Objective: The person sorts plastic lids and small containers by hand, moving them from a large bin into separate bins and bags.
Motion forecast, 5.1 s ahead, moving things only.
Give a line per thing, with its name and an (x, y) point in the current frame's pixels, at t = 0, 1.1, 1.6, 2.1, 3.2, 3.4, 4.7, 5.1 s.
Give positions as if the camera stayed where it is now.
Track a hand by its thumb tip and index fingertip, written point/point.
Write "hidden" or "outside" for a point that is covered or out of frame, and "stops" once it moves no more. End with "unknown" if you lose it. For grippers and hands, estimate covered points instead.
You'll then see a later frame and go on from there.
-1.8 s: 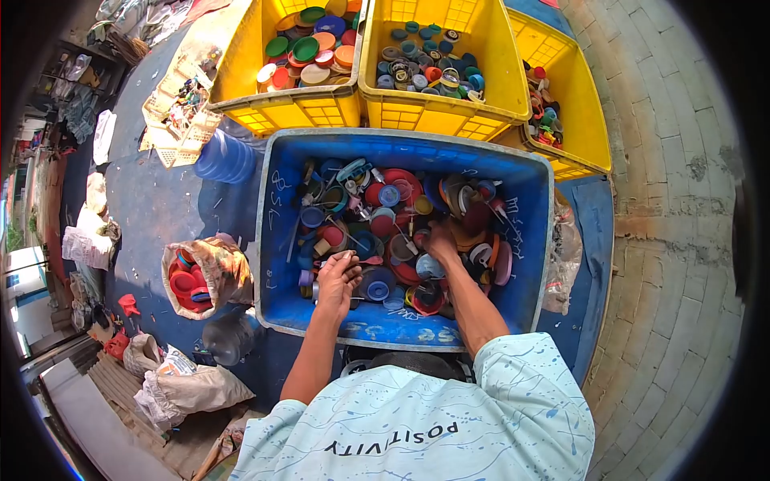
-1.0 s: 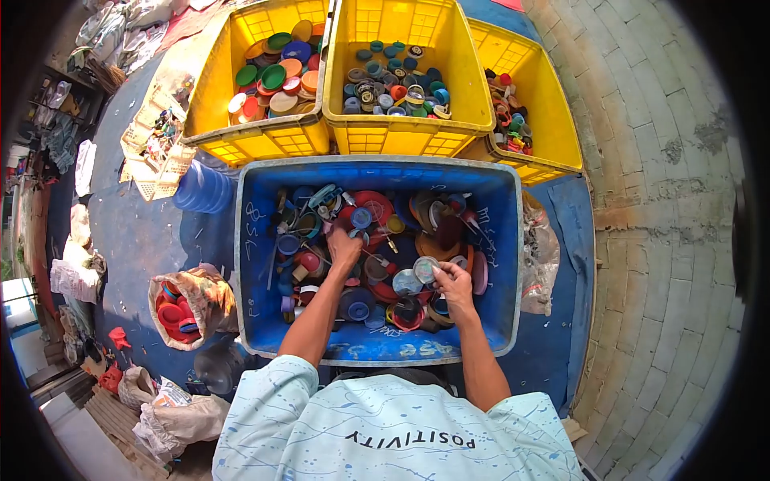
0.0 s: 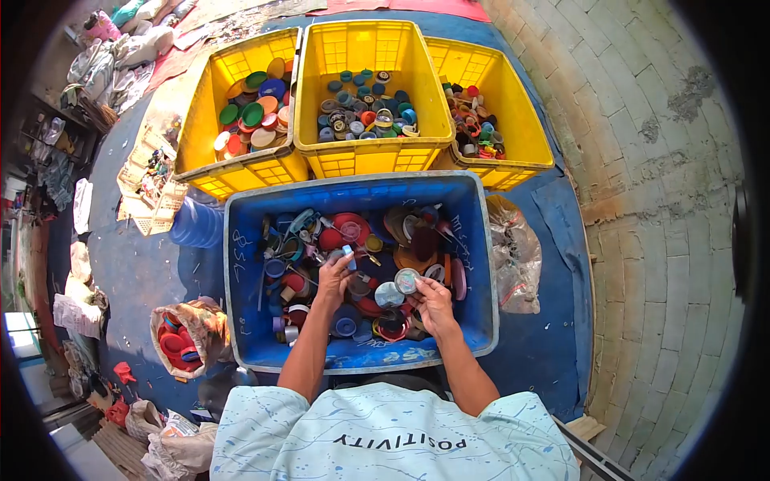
black cap: hidden hidden (391, 319) (393, 311) (316, 312) (309, 314) (452, 266) (516, 225)
small purple cap: hidden hidden hidden hidden hidden (380, 316) (500, 272) (539, 248)
left hand: (348, 255)/(349, 253) (326, 161)/(345, 167) (391, 300)/(376, 302) (408, 320)/(382, 313) (304, 305)/(312, 302) (298, 307)/(306, 301) (440, 256)/(443, 252) (510, 211)/(507, 216)
right hand: (419, 280)/(416, 278) (440, 177)/(440, 173) (465, 271)/(466, 262) (463, 300)/(463, 290) (389, 328)/(383, 311) (384, 325)/(380, 306) (507, 272)/(502, 264) (545, 245)/(538, 241)

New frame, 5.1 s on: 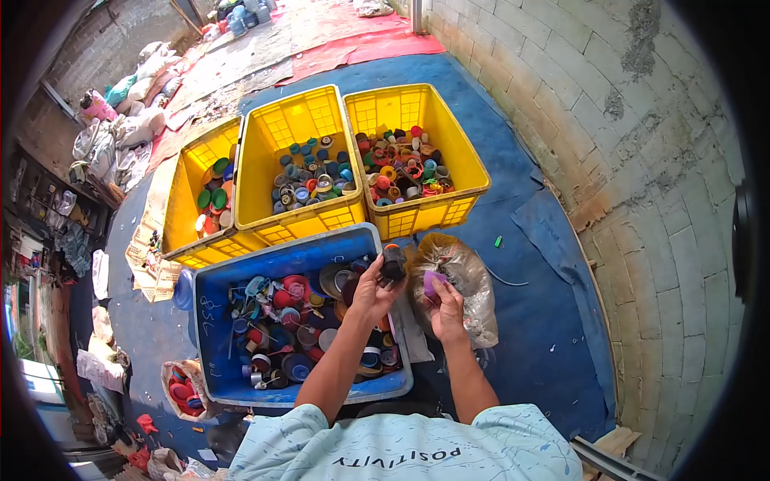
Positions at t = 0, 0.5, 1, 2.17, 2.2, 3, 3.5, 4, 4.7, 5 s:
round foil-lined clear lid: (330, 340) (330, 340) (330, 340) (326, 343) (326, 344) (340, 331) (365, 313) (373, 314) (316, 315) (255, 375)
maroon round lid: (356, 293) (356, 293) (356, 293) (356, 293) (356, 293) (356, 293) (356, 293) (361, 295) (279, 344) (246, 395)
black cap: (392, 267) (401, 159) hidden hidden hidden hidden hidden hidden hidden hidden
small purple cap: (433, 284) (427, 163) hidden hidden hidden hidden hidden hidden hidden hidden
left hand: (379, 256)/(388, 259) (374, 151)/(380, 175) (281, 293)/(288, 303) (252, 344)/(256, 345) (252, 345)/(257, 345) (295, 330)/(299, 332) (332, 316)/(332, 318) (356, 301)/(348, 300) (268, 365)/(270, 365) (232, 424)/(234, 423)
right hand: (436, 281)/(435, 277) (438, 174)/(440, 179) (415, 273)/(419, 266) (326, 349)/(331, 334) (325, 349)/(330, 335) (344, 339)/(350, 325) (362, 327)/(375, 319) (372, 329)/(384, 320) (321, 332)/(327, 316) (259, 390)/(262, 375)

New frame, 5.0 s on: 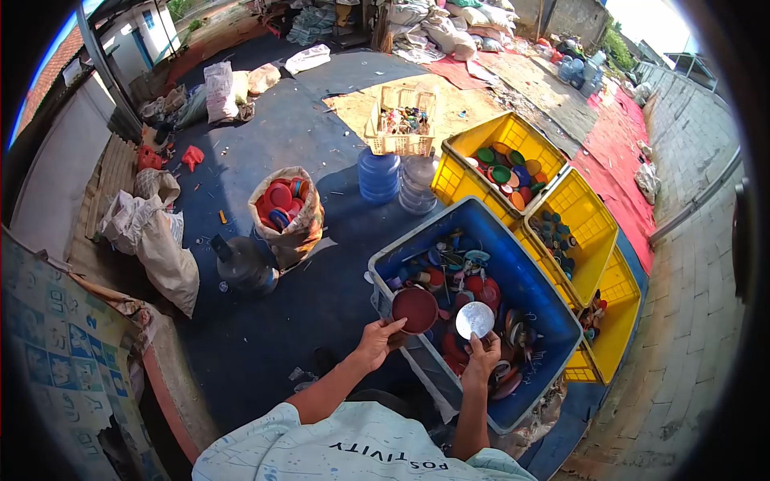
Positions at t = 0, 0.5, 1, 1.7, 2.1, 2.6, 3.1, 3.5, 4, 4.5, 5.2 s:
round foil-lined clear lid: (475, 321) (330, 267) (354, 202) (430, 187) (461, 165) (494, 167) hidden hidden hidden hidden (502, 193)
maroon round lid: (415, 310) (278, 271) (318, 206) (411, 171) (451, 157) (477, 165) (469, 169) stops
left hand: (402, 320)/(400, 321) (248, 271)/(249, 275) (296, 188)/(295, 193) (404, 129)/(402, 133) (448, 110)/(446, 115) (477, 111)/(473, 117) outside/(405, 7) outside/(377, 10) (308, 52)/(306, 78) (308, 155)/(304, 168) (458, 244)/(453, 252)
right hand: (474, 335)/(484, 330) (314, 273)/(328, 268) (346, 195)/(355, 197) (427, 166)/(432, 172) (460, 138)/(466, 147) (494, 144)/(497, 157) (461, 132)/(467, 145) (423, 142)/(432, 156) (370, 245)/(383, 258) (391, 327)/(404, 334) (473, 318)/(474, 319)

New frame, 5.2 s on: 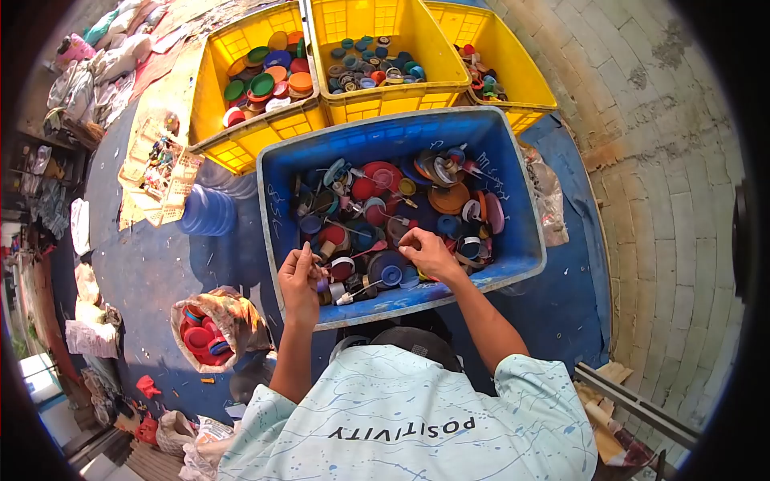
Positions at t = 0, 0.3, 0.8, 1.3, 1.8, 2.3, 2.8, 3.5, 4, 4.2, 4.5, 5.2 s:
pink plastic spoon: (368, 250) (368, 250) (371, 249) (368, 247) (382, 234) (408, 225) (428, 249) (431, 258) (428, 249) (420, 249) (427, 257) (484, 226)
red jar cap: (333, 236) (333, 236) (333, 236) (333, 236) (333, 236) (347, 229) (364, 221) (391, 220) (399, 212) (396, 210) (393, 218) (431, 212)
small white jar: hidden hidden hidden hidden hidden hidden (373, 215) (401, 215) (410, 203) (424, 192) (437, 203) (504, 195)
left hand: (305, 247)/(312, 258) (298, 281)/(310, 287) (322, 305)/(333, 310) (331, 257)/(338, 263) (325, 236)/(325, 242) (347, 239)/(327, 227) (379, 226)/(357, 211) (399, 223)/(390, 205) (395, 208)/(397, 194) (386, 210)/(389, 191) (386, 219)/(386, 198) (424, 200)/(434, 193)
right hand: (405, 249)/(405, 243) (393, 246)/(396, 237) (382, 246)/(387, 236) (386, 237)/(388, 236) (407, 215)/(408, 215) (440, 193)/(439, 192) (426, 202)/(423, 205) (396, 230)/(400, 210) (412, 210)/(409, 192) (434, 190)/(417, 192) (452, 197)/(432, 198) (521, 198)/(501, 183)

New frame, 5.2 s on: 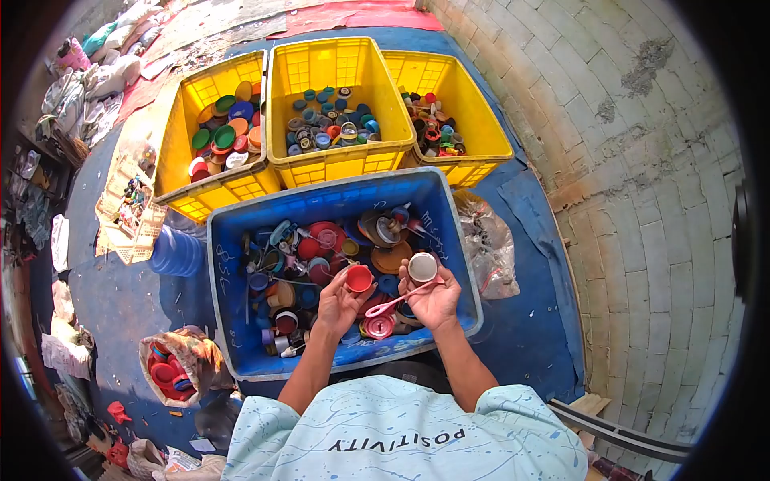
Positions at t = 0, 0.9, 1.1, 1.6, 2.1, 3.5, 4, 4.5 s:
pink plastic spoon: (402, 297) (482, 136) hidden hidden hidden hidden hidden hidden
red jar cap: (359, 279) (471, 136) hidden hidden hidden hidden hidden hidden
small white jar: (422, 267) (486, 128) hidden hidden hidden hidden hidden hidden
large gold lid: (375, 227) (375, 227) (375, 227) (375, 227) (375, 227) (314, 308) (261, 343) (203, 380)
white round lid: (387, 230) (387, 230) (387, 230) (387, 230) (384, 226) (362, 276) (284, 302) (216, 331)
left hand: (344, 273)/(356, 264) (389, 171)/(399, 171) (345, 253)/(355, 252) (320, 300)/(328, 302) (297, 317)/(305, 316) (302, 335)/(299, 331) (230, 404)/(231, 396) (175, 423)/(174, 418)
right hand: (440, 268)/(421, 254) (512, 190)/(507, 183) (496, 234)/(496, 224) (379, 259)/(384, 252) (377, 242)/(375, 224) (382, 278)/(376, 272) (273, 347)/(268, 339) (183, 379)/(186, 371)

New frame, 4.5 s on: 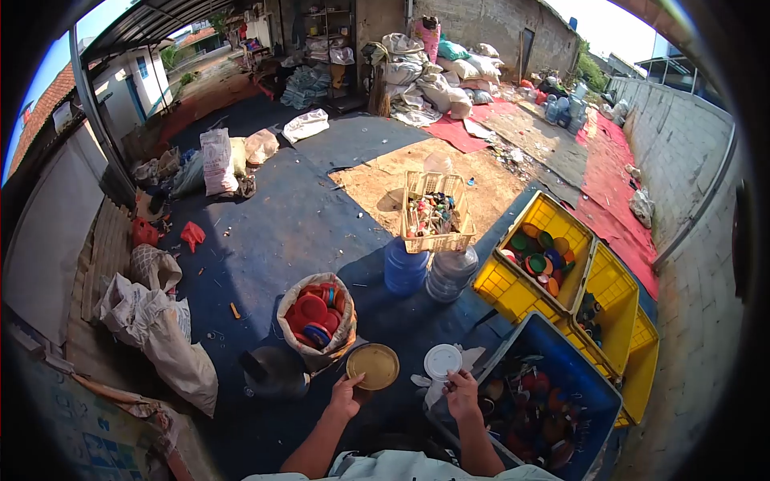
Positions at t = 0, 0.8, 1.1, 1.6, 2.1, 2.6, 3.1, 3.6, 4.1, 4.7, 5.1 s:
large gold lid: (373, 367) (440, 274) (483, 281) (525, 263) stops
white round lid: (443, 362) (480, 307) (499, 314) (515, 287) (515, 287) hidden hidden hidden hidden hidden hidden
large orange lid: (555, 428) (555, 428) (555, 428) (555, 428) (555, 428) (555, 428) (555, 428) (555, 428) (555, 426) (558, 430) (597, 457)
left hand: (364, 374)/(361, 368) (454, 256)/(452, 253) (496, 252)/(495, 251) (526, 232)/(516, 236) (538, 283)/(531, 286) (516, 385)/(507, 383) (536, 418)/(528, 423) (539, 401)/(537, 406) (542, 416)/(542, 417) (566, 408)/(564, 408) (569, 425)/(573, 417)
right hand: (451, 372)/(456, 370) (504, 284)/(505, 286) (525, 282)/(525, 286) (532, 266)/(531, 278) (504, 307)/(507, 315) (432, 441)/(433, 445) (484, 471)/(485, 473) (567, 455)/(572, 454) (553, 433)/(555, 430) (563, 435)/(563, 435) (602, 468)/(604, 463)

